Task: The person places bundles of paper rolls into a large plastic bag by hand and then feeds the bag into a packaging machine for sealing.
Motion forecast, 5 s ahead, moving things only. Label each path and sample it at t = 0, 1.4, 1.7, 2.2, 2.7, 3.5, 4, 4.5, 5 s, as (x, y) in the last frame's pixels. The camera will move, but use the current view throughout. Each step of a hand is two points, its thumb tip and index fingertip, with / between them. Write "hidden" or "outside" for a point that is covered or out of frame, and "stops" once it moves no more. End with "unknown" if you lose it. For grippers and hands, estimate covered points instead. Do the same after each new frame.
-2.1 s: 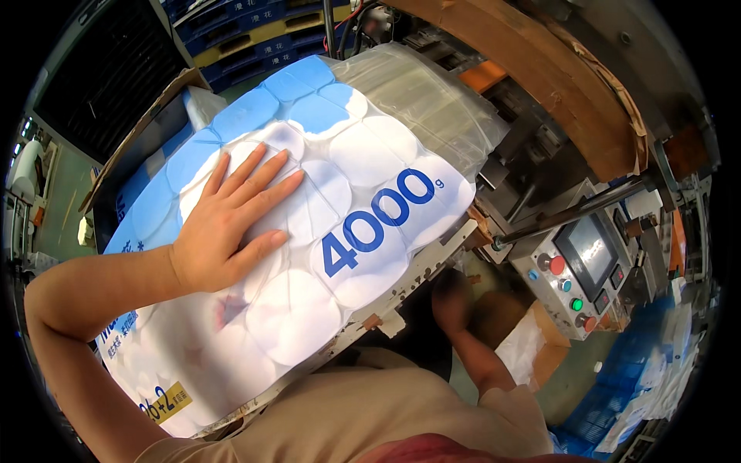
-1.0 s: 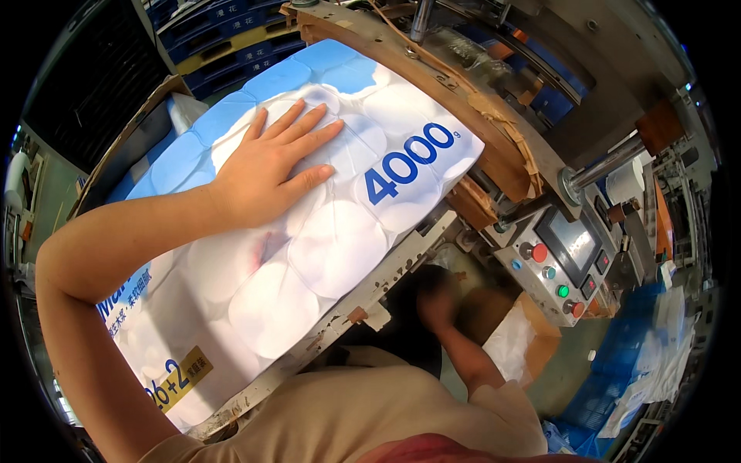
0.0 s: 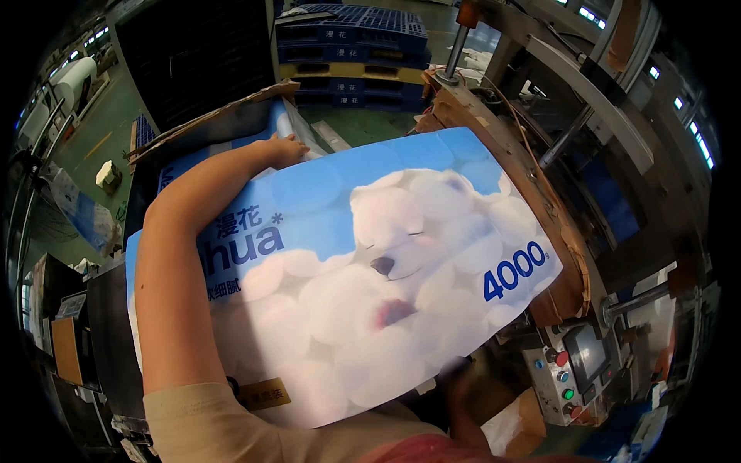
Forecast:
blue and white polar bear plastic bag: (272, 130) (320, 80) (390, 96) (394, 245) (379, 261) (237, 315) (308, 312) (367, 288) (323, 271)
clear plastic offcut strip: hidden hidden hidden (500, 228) (500, 228) (498, 208) (509, 372) (525, 447) hidden
left hand: (305, 168)/(311, 150) (302, 27)/(301, 22) (357, 44)/(356, 46) (461, 334)/(473, 325) (435, 325)/(452, 294) (279, 304)/(271, 268) (335, 293)/(333, 257) (254, 247)/(267, 211) (148, 253)/(139, 249)
right hand: (449, 369)/(458, 360) (458, 370)/(462, 368) (442, 370)/(459, 366) (519, 372)/(480, 352) (533, 381)/(530, 378) (531, 260)/(536, 240) (507, 396)/(507, 395) (523, 461)/(520, 460) (517, 355)/(505, 341)

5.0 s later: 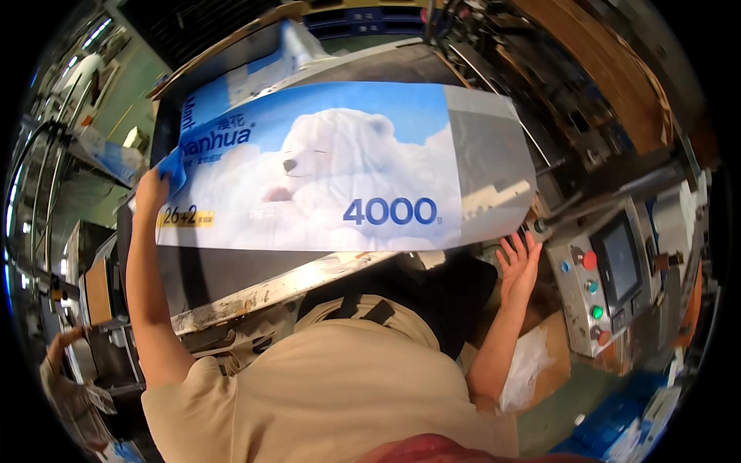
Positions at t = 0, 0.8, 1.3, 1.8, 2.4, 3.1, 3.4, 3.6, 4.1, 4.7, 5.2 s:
blue and white polar bear plastic bag: (336, 168) (372, 186) (308, 172) (328, 171) (344, 172) (344, 171) (342, 172) stops
left hand: (166, 175)/(159, 175) (341, 164)/(359, 133) (205, 201)/(205, 176) (397, 122)/(427, 99) (426, 119)/(428, 118) (429, 119)/(425, 122) stops
right hand: (539, 245)/(526, 232) (514, 246)/(511, 254) (450, 144)/(453, 146) (435, 145)/(437, 137) (441, 147)/(443, 145) (447, 144)/(455, 159) stops

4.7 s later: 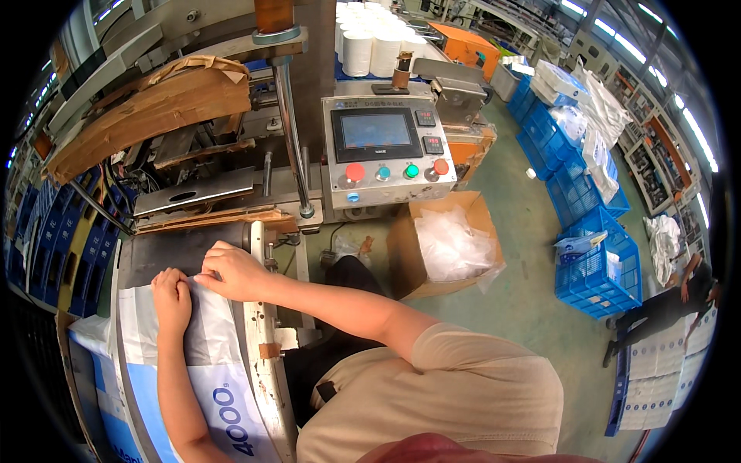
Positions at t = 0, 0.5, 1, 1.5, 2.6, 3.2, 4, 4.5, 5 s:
blue and white polar bear plastic bag: (199, 382) (198, 382) (195, 381) (172, 355) (219, 259) (233, 276) (213, 249) (193, 266) (187, 249)
left hand: (180, 281)/(183, 287) (179, 282)/(182, 288) (183, 301)/(176, 299) (61, 240)/(66, 249) (127, 153)/(124, 151) (128, 147)/(130, 154) (140, 142)/(137, 138) (198, 228)/(177, 201) (186, 223)/(172, 200)
right hand: (200, 281)/(217, 279) (200, 281)/(217, 279) (200, 280)/(217, 281) (226, 253)/(236, 265) (261, 89)/(257, 90) (246, 106)/(248, 102) (248, 117)/(247, 113) (284, 210)/(280, 192) (351, 304)/(363, 279)

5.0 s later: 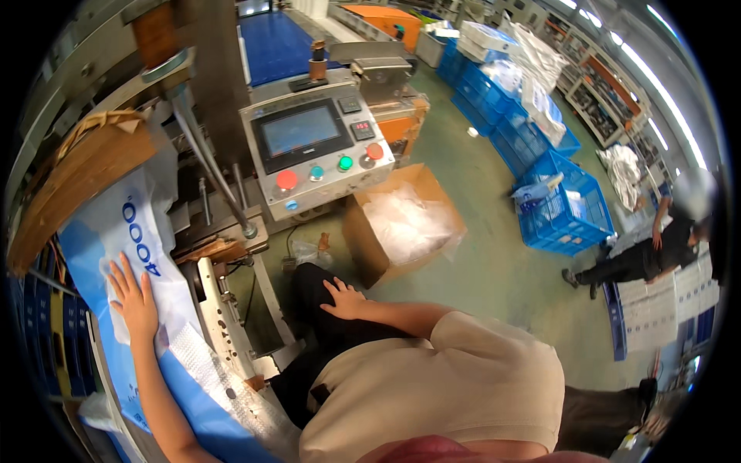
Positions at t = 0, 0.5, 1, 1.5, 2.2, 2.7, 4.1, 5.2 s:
blue and white polar bear plastic bag: (150, 301) (150, 301) (149, 301) (149, 302) (154, 309) (158, 310) (151, 352) (209, 422)
right hand: (323, 308)/(328, 280) (313, 309)/(326, 275) (308, 307)/(318, 275) (307, 306)/(315, 272) (311, 304)/(314, 274) (309, 299)/(312, 272) (311, 303)/(314, 274) (309, 305)/(297, 281)

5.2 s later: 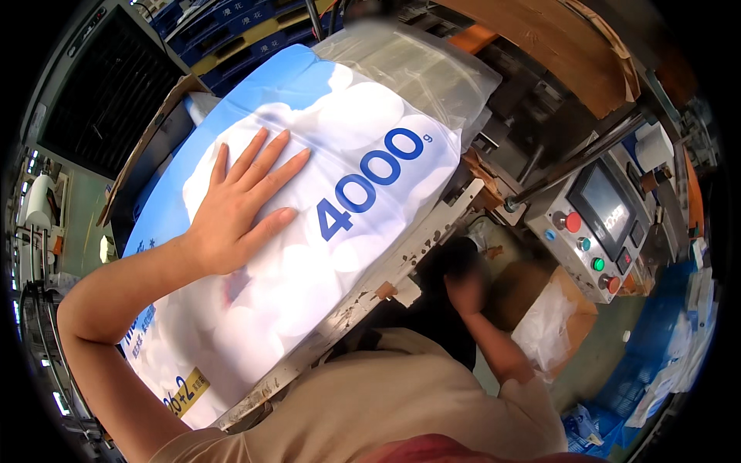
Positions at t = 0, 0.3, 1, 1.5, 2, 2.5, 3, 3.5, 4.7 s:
blue and white polar bear plastic bag: (284, 231) (283, 234) (282, 227) (289, 215) (298, 203) (293, 221) stops
blue and white polar bear plastic bag: hidden hidden hidden hidden hidden hidden (191, 126) (195, 133) (190, 77)
left hand: (290, 215)/(301, 157) (290, 214)/(298, 155) (284, 217)/(295, 153) (307, 193)/(316, 131) (347, 153)/(350, 100) (300, 74)/(281, 48) (243, 123)/(232, 105) (183, 78)/(179, 87) (147, 49)/(150, 51)
right hand: (450, 277)/(468, 256) (446, 276)/(464, 254) (451, 275)/(468, 253) (450, 276)/(468, 255) (451, 278)/(472, 257) (461, 281)/(478, 263) (462, 269)/(482, 250) (463, 273)/(489, 260) (457, 277)/(476, 261)

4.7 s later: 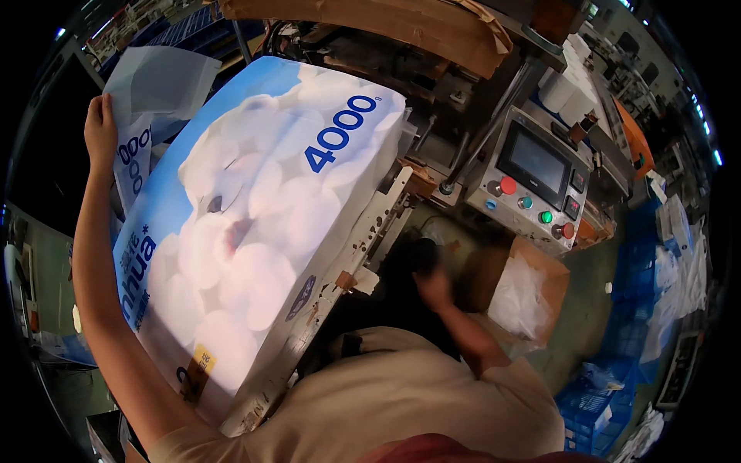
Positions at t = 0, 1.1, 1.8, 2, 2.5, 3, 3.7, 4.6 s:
blue and white polar bear plastic bag: (145, 122) (268, 244) (263, 250) (260, 253) (268, 255) (275, 252) (270, 244) (324, 281)
left hand: (108, 95)/(109, 98) (323, 277)/(308, 239) (147, 254)/(126, 251) (128, 258)/(105, 272) (152, 254)/(149, 243) (146, 227)/(150, 238) (152, 226)/(150, 212) (244, 275)/(227, 236)
right hand: (418, 273)/(432, 255) (490, 228)/(487, 229) (502, 206)/(499, 201) (505, 223)/(501, 223) (494, 225)/(491, 229) (498, 231)/(495, 231) (497, 225)/(493, 225) (556, 241)/(554, 228)

